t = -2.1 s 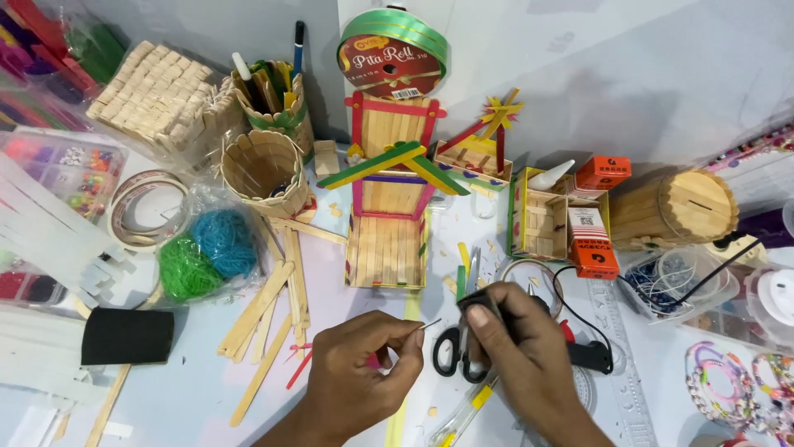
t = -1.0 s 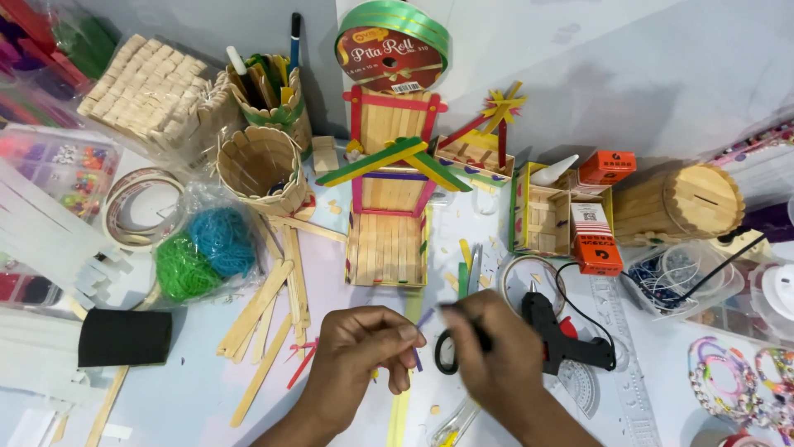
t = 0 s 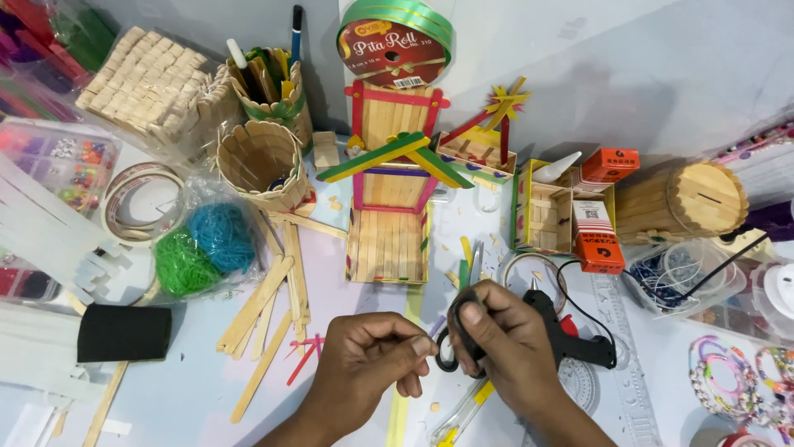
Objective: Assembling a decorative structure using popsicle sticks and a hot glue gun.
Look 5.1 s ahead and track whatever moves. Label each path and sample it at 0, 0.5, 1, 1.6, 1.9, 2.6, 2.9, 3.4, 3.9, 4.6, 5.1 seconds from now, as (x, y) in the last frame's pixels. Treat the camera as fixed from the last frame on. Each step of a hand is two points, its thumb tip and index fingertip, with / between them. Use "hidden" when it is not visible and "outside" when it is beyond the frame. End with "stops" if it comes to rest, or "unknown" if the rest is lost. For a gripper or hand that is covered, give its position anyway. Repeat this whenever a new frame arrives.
folded black sandpaper: (464, 318) (465, 328) (470, 311) (468, 327) (462, 340) (499, 325) (495, 320) (499, 316) (493, 321) (494, 322) (479, 326)
left hand: (428, 346)/(434, 351) (421, 344)/(430, 357) (418, 344)/(421, 361) (417, 351)/(419, 370) (417, 351)/(419, 369) (430, 346)/(427, 363) (427, 343)/(425, 360) (424, 340)/(419, 359) (425, 340)/(418, 359) (429, 343)/(424, 360) (421, 338)/(415, 357)
right hand: (465, 307)/(461, 324) (445, 332)/(453, 350) (453, 318)/(457, 332) (453, 326)/(458, 346) (441, 340)/(450, 361) (447, 330)/(445, 319) (448, 323)/(470, 361) (455, 317)/(454, 347) (448, 324)/(450, 330) (449, 322)/(450, 334) (437, 336)/(436, 348)

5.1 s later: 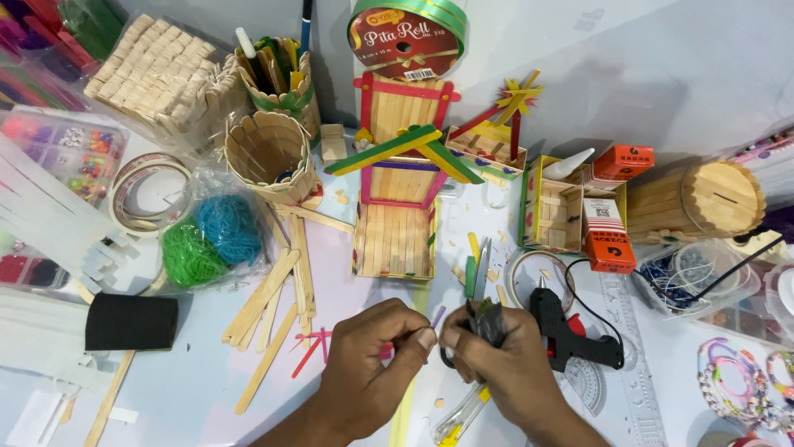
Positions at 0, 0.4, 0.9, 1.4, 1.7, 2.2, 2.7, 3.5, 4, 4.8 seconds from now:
folded black sandpaper: (486, 322) (481, 323) (473, 326) (467, 335) (500, 312) (494, 324) (468, 352) (472, 356) (472, 358) (482, 353)
small purple stick piece: (438, 318) (432, 315) (437, 334) (435, 337) (449, 339) (438, 331) (437, 338) (439, 333) (438, 331) (435, 327)
left hand: (429, 332)/(422, 352) (421, 332)/(422, 353) (423, 347)/(421, 363) (422, 351)/(421, 365) (436, 352)/(433, 366) (428, 330)/(429, 344) (427, 331)/(425, 349) (429, 326)/(430, 341) (427, 324)/(426, 341) (421, 317)/(417, 333)
right hand: (444, 331)/(443, 343) (490, 305)/(483, 320) (458, 322)/(471, 333) (441, 333)/(461, 347) (460, 331)/(478, 325) (446, 344)/(458, 346) (455, 332)/(468, 357) (452, 332)/(471, 358) (447, 332)/(463, 357) (459, 324)/(472, 346)

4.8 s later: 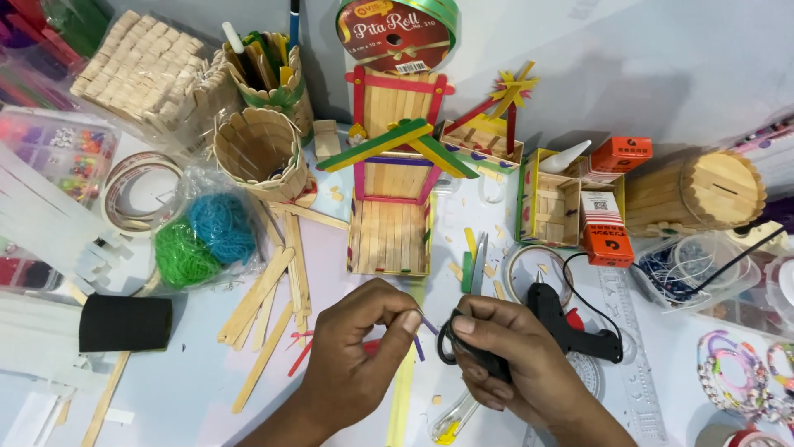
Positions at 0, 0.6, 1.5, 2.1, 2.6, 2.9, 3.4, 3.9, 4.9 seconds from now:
folded black sandpaper: (478, 351) (468, 350) (416, 386) stops
small purple stick piece: (429, 325) (438, 329) (384, 300) (403, 307) (418, 312) (417, 312) (425, 317) (425, 321) (429, 315)
small purple stick piece: (418, 349) (418, 349) (418, 349) (429, 331) (438, 318) (428, 318) (428, 321) stops
left hand: (415, 315)/(411, 332) (428, 325)/(429, 340) (371, 290)/(372, 307) (389, 300)/(392, 313) (406, 308)/(406, 319) (408, 312)/(409, 325) (425, 329)/(427, 306) (425, 328)/(428, 314) (428, 317)/(426, 314)
right hand: (455, 322)/(468, 343) (445, 323)/(466, 349) (438, 338)/(434, 331) (419, 358)/(424, 345) (450, 329)/(455, 312) (436, 329)/(441, 316) (434, 332)/(437, 320) (438, 334)/(433, 325) (432, 332)/(444, 330)

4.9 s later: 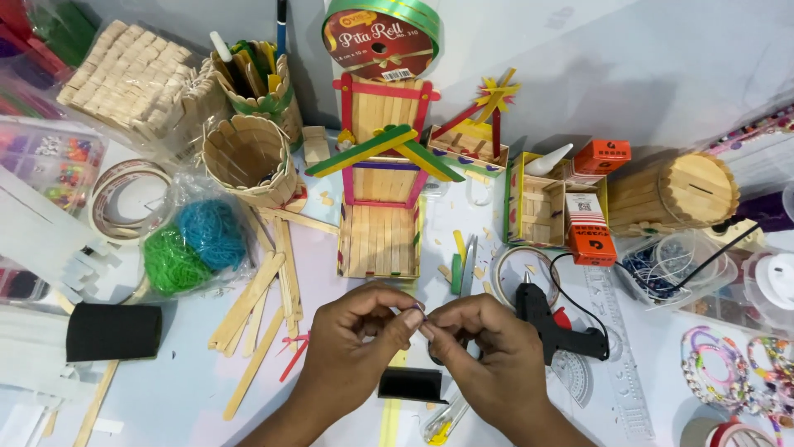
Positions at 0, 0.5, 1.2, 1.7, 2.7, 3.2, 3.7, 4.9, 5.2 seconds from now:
folded black sandpaper: (411, 384) (406, 389) (445, 339) (445, 337) (446, 325) (446, 328) (434, 339) (436, 335) (442, 328)
small purple stick piece: (421, 314) (399, 301) (420, 320) (416, 331) (420, 339) (418, 339) (415, 316) (408, 331) (414, 336)
left hand: (420, 317)/(418, 313) (395, 301)/(403, 301) (417, 322)/(423, 315) (416, 325)/(421, 320) (422, 332)/(422, 328) (417, 327)/(422, 325) (408, 321)/(416, 315) (411, 326)/(418, 318) (414, 329)/(421, 318)
right hand: (425, 331)/(436, 329) (407, 406)/(405, 377) (426, 339)/(438, 354) (429, 333)/(445, 353) (430, 321)/(444, 344) (432, 323)/(445, 346) (414, 337)/(425, 355) (415, 337)/(424, 350) (423, 324)/(431, 341)

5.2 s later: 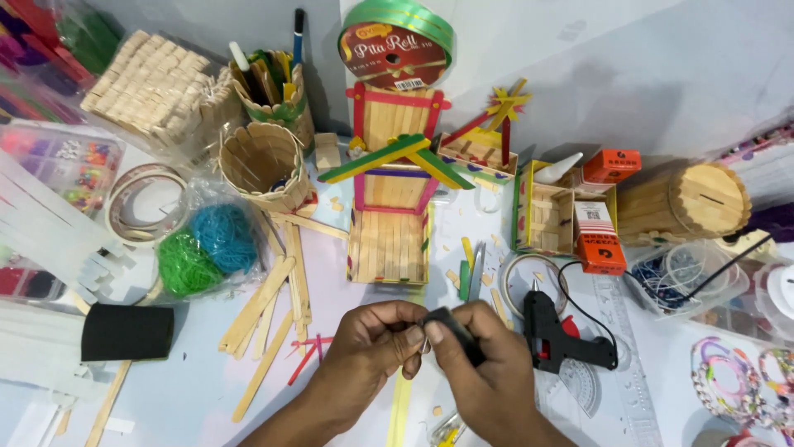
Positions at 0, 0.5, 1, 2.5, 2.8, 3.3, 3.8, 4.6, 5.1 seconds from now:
folded black sandpaper: (453, 333) (450, 337) (476, 318) (476, 323) (484, 313) (465, 342) (477, 320) (454, 338) (451, 379)
small purple stick piece: (424, 340) (421, 343) (425, 337) (428, 340) (430, 341) (429, 340) (427, 343) (419, 324) (409, 311)
left hand: (424, 333)/(431, 322) (423, 336)/(430, 325) (423, 333)/(432, 325) (427, 335)/(433, 322) (430, 337)/(435, 325) (426, 335)/(440, 328) (427, 338)/(438, 334) (416, 317)/(413, 323) (403, 309)/(410, 309)
right hand: (434, 328)/(442, 345) (429, 336)/(437, 349) (465, 318)/(475, 338) (453, 322)/(473, 340) (463, 314)/(480, 333) (441, 346)/(463, 355) (454, 319)/(472, 332) (436, 335)/(464, 357) (430, 388)/(457, 397)

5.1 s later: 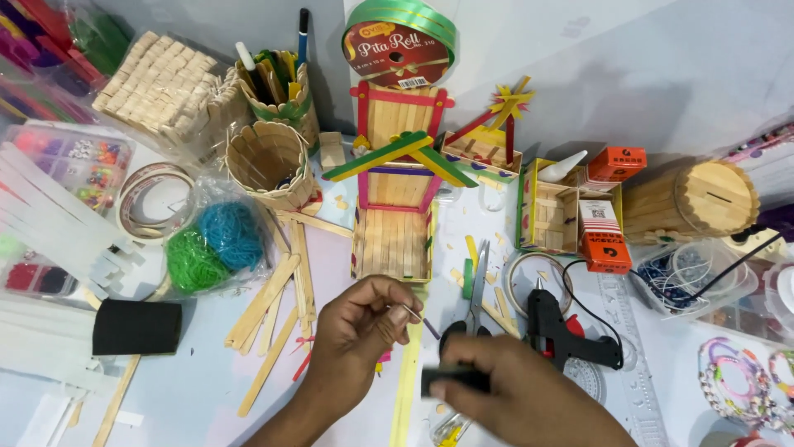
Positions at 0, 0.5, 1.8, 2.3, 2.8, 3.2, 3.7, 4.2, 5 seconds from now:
small purple stick piece: (411, 312) (429, 312) (431, 315) (432, 323) (416, 319) (412, 321) (423, 330) (438, 327) (434, 326)
black hot glue gun: (562, 338) (562, 338) (562, 338) (562, 338) (562, 338) (562, 334) (590, 333) (577, 345) (522, 328)
left hand: (405, 309)/(412, 310) (424, 321)/(432, 316) (430, 330)/(436, 303) (430, 343)/(436, 308) (418, 339)/(423, 303) (412, 340)/(420, 305) (421, 348)/(435, 315) (442, 349)/(447, 310) (438, 348)/(443, 308)
right hand: (431, 388)/(458, 397) (428, 346)/(438, 304) (427, 339)/(438, 319) (430, 342)/(444, 317) (509, 346)/(501, 297) (589, 371)/(565, 313) (592, 359)/(579, 322) (548, 350)/(536, 369) (531, 328)/(530, 384)

